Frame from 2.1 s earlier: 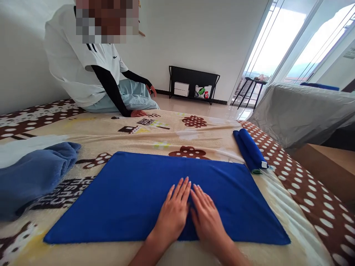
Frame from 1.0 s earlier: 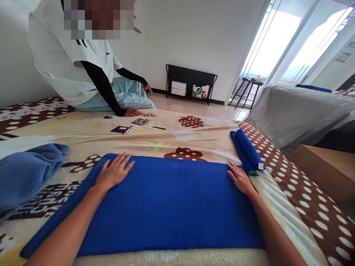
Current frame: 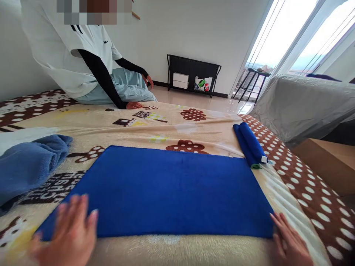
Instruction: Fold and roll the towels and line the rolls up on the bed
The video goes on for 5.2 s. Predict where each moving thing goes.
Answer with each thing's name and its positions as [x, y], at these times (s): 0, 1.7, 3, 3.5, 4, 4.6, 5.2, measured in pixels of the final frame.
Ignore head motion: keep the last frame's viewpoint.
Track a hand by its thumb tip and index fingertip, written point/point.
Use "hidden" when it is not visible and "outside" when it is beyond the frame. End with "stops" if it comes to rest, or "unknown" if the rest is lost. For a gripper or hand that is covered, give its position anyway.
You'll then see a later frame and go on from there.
bright blue towel: [166, 189] [236, 144] [187, 184] [187, 188] [186, 192] stops
right hand: [269, 232]/[267, 214] outside [233, 222]/[229, 212] [242, 235]/[239, 224] [249, 233]/[247, 225] [220, 229]/[221, 207] [203, 156]/[204, 148]

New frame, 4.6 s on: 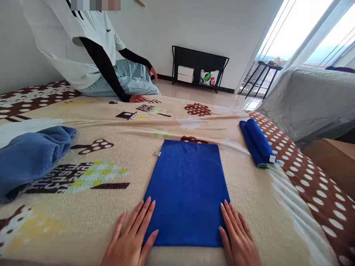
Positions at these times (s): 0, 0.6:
left hand: [155, 234]/[155, 207] [176, 152]/[175, 143]
right hand: [223, 231]/[225, 208] [206, 153]/[208, 145]

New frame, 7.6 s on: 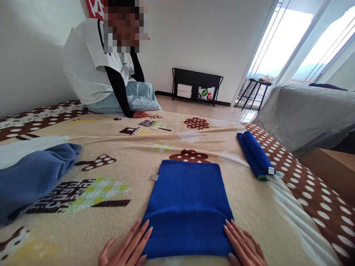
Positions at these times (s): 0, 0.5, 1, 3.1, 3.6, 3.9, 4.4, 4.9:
right hand: [230, 251]/[226, 231] [239, 249]/[235, 238] [223, 243]/[213, 233] [233, 241]/[225, 228] [228, 241]/[227, 222] [195, 240]/[192, 221] [237, 243]/[231, 227] [235, 239]/[228, 228]

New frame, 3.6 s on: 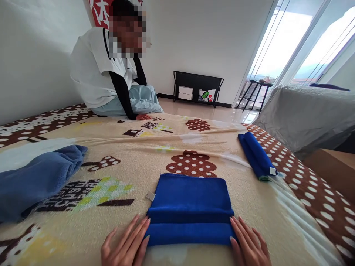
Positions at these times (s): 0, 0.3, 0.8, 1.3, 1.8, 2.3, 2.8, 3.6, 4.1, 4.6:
left hand: [146, 240]/[154, 222] [182, 238]/[191, 220] [141, 241]/[154, 224] [143, 236]/[156, 220] [176, 240]/[183, 225] [181, 235]/[188, 222] [155, 198]/[160, 190] [166, 186]/[171, 180] [154, 202]/[161, 187] [145, 230]/[160, 218]
right hand: [230, 240]/[228, 220] [197, 237]/[194, 219] [238, 241]/[233, 225] [237, 237]/[229, 226] [204, 238]/[199, 223] [199, 238]/[199, 217] [231, 201]/[228, 190] [223, 190]/[220, 180] [222, 205]/[220, 191] [231, 232]/[226, 219]

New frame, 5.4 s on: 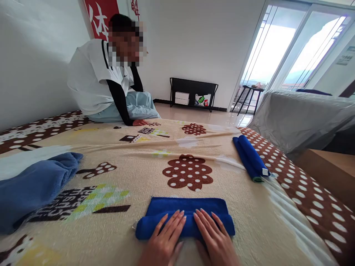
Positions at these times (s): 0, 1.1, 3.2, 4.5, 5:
bright blue towel: [187, 220] [186, 220] [243, 253] [236, 153] [238, 157]
left hand: [174, 237]/[186, 219] [168, 229]/[183, 210] unknown
right hand: [203, 235]/[195, 217] [206, 228]/[194, 209] [258, 259]/[254, 213] [238, 164]/[239, 160] [248, 184]/[244, 175]

